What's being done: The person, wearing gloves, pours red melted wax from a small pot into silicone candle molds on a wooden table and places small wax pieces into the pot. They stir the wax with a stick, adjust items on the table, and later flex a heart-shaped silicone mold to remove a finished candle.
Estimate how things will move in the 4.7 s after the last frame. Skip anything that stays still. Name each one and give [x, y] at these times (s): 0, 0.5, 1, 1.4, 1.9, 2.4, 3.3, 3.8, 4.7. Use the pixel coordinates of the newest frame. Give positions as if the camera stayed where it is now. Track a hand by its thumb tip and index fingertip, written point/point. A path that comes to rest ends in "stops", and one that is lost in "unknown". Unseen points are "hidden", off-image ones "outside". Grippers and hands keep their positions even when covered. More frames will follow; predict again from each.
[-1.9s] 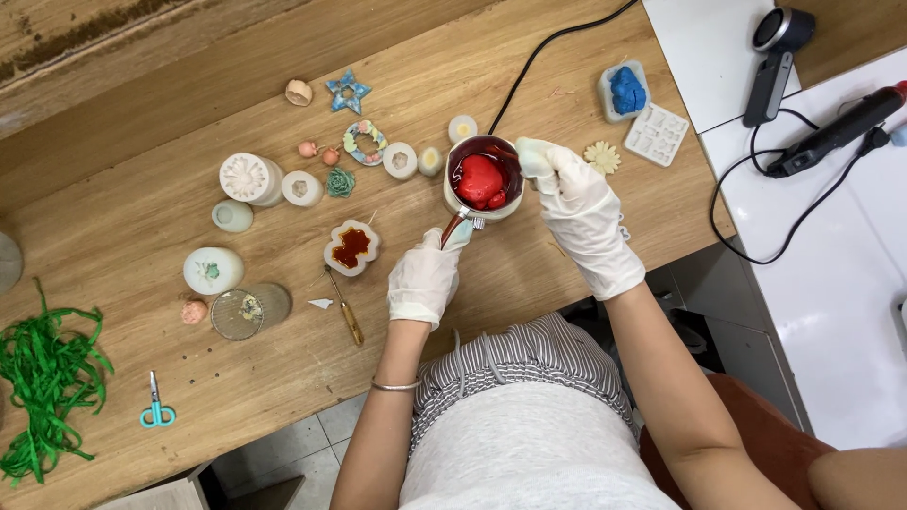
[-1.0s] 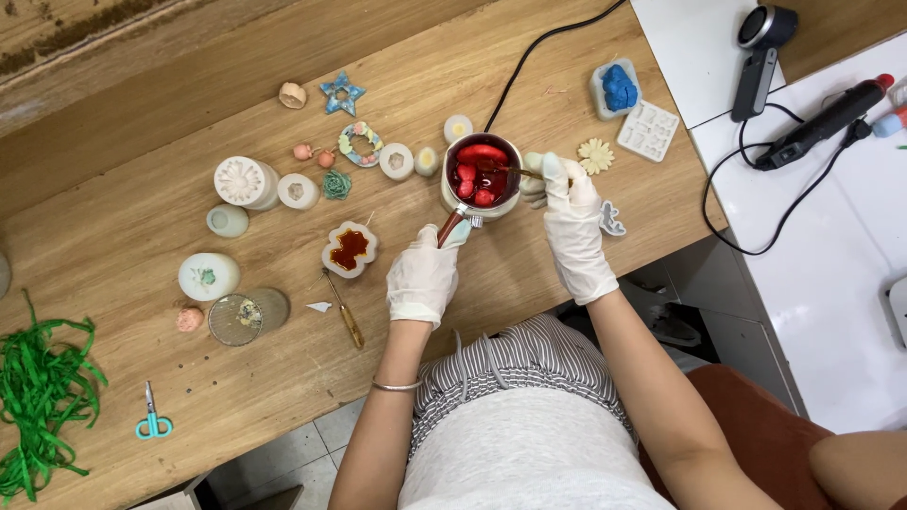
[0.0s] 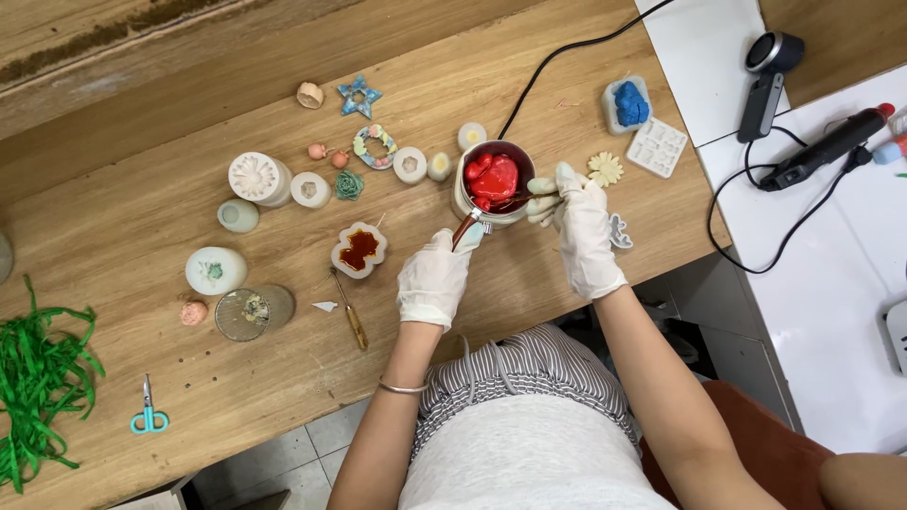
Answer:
thin stirring stick: [530, 197] [532, 193] [534, 189] [548, 181] [543, 196] stops
clear glass with dried flowers: [254, 312] [254, 312] [254, 312] [254, 312] [254, 312] [254, 312] [254, 312] [254, 312] [295, 303]
left hand: [470, 239]/[448, 249] [465, 245]/[449, 247] [453, 228]/[442, 242] [448, 241]/[435, 244] [412, 321]/[422, 370] [409, 335]/[409, 383] [401, 354]/[414, 396] [415, 374]/[430, 393] [296, 340]/[223, 281]
right hand: [564, 165]/[540, 189] [547, 175]/[546, 167] [562, 157]/[540, 180] [588, 159]/[565, 158] [553, 280]/[545, 286] [527, 312]/[530, 302] [527, 312]/[534, 304] [531, 306]/[537, 295] [486, 354]/[497, 359]

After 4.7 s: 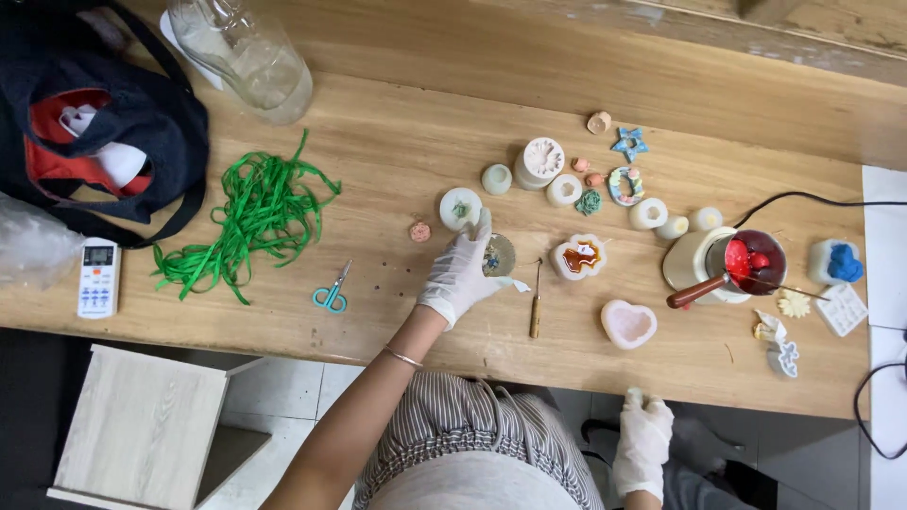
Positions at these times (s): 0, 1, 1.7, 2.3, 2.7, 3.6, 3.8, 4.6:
clear glass with dried flowers: [493, 255] [423, 277] stops
pink flower candle: [419, 231] [419, 231] [467, 241] [490, 240] stops
beige flower candle: [598, 123] [598, 123] [598, 123] hidden hidden [510, 238] [516, 236] [504, 253]
left hand: [514, 284]/[485, 202] [442, 255]/[417, 210] [479, 251]/[470, 238] [508, 244]/[499, 203] unknown
right hand: [634, 388]/[633, 399] [563, 321]/[569, 327] [588, 296]/[593, 300] [643, 138]/[647, 137] [649, 81]/[661, 76] [508, 245]/[510, 215] [511, 252]/[514, 210] [508, 253]/[514, 250]

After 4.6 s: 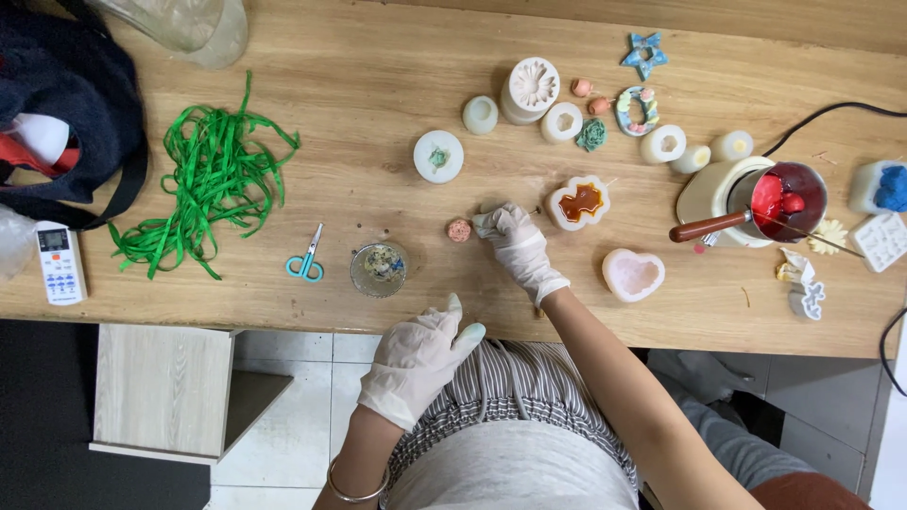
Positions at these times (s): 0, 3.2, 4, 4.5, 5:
pink flower candle: [458, 229] outside hidden hidden hidden
green succulent candle: [590, 135] [590, 135] [590, 135] [535, 150] [472, 168]
left hand: [478, 333]/[454, 300] [469, 317]/[466, 278] [506, 334]/[475, 290] [484, 338]/[443, 299] [482, 324]/[443, 287]

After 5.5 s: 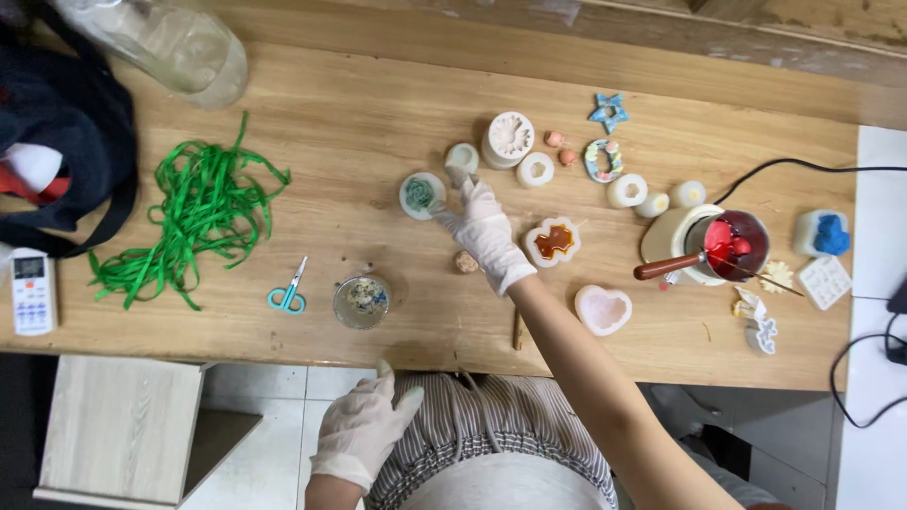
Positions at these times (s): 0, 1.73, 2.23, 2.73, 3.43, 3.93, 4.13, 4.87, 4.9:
blue floral wax ring: [604, 160] outside outside outside stops
blue wax star: [609, 112] [609, 112] [609, 112] [609, 112] [622, 175] [641, 275] [611, 370] outside outside

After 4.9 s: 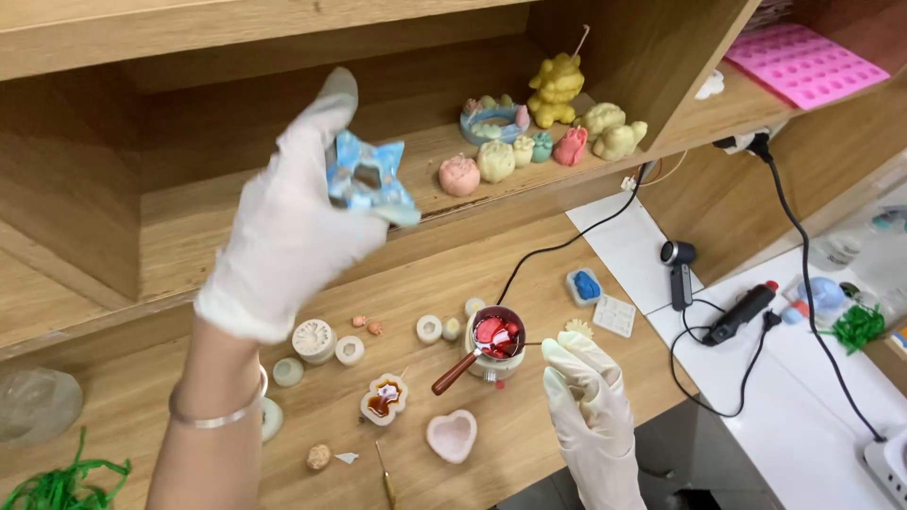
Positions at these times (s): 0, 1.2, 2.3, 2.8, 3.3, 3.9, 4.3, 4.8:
thin stirring stick: [531, 343] [531, 343] [531, 343] [499, 324] [480, 311] [493, 320] [488, 314] [488, 312]
small peach wax flower: [357, 322] [357, 322] hidden [383, 326] hidden hidden hidden hidden
small peach wax flower: [374, 329] [374, 329] hidden [384, 344] [384, 415] [398, 399] [405, 391] [415, 379]
left hand: [382, 214]/[348, 84] [374, 171]/[357, 146] [352, 323]/[351, 328] [366, 322]/[386, 329] [376, 382]/[385, 394] [398, 392]/[399, 387] [395, 387]/[396, 387] [413, 396]/[390, 384]
right hand: [552, 381]/[564, 346] [541, 357]/[537, 335] [504, 364]/[496, 341] [500, 318]/[523, 300] [469, 303]/[470, 308] [499, 321]/[492, 311] [493, 315]/[485, 301] [491, 314]/[486, 300]

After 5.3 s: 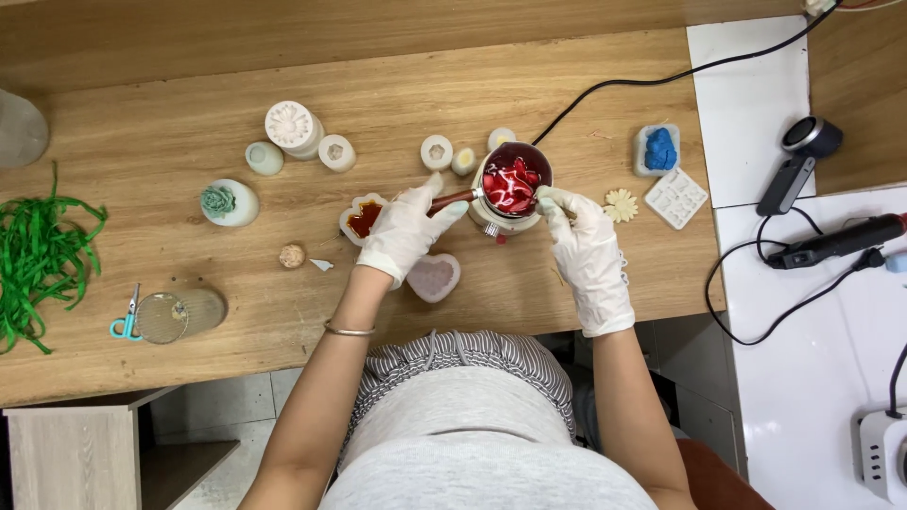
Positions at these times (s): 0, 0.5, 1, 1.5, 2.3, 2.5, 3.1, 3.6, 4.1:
thin stirring stick: [536, 198] [541, 183] [514, 196] [549, 184] [541, 185] [540, 183] [545, 186] [549, 189] [541, 193]
left hand: [464, 206]/[434, 169] [471, 209]/[445, 219] [458, 214]/[449, 219] [471, 209]/[453, 218] [479, 221]/[454, 228] stops
right hand: [550, 204]/[545, 190] [550, 187]/[552, 173] [524, 203]/[514, 189] [550, 187]/[547, 175] [546, 188]/[543, 170] [546, 196]/[551, 176] [534, 189]/[522, 173] [552, 196]/[552, 178] [547, 199]/[551, 183]

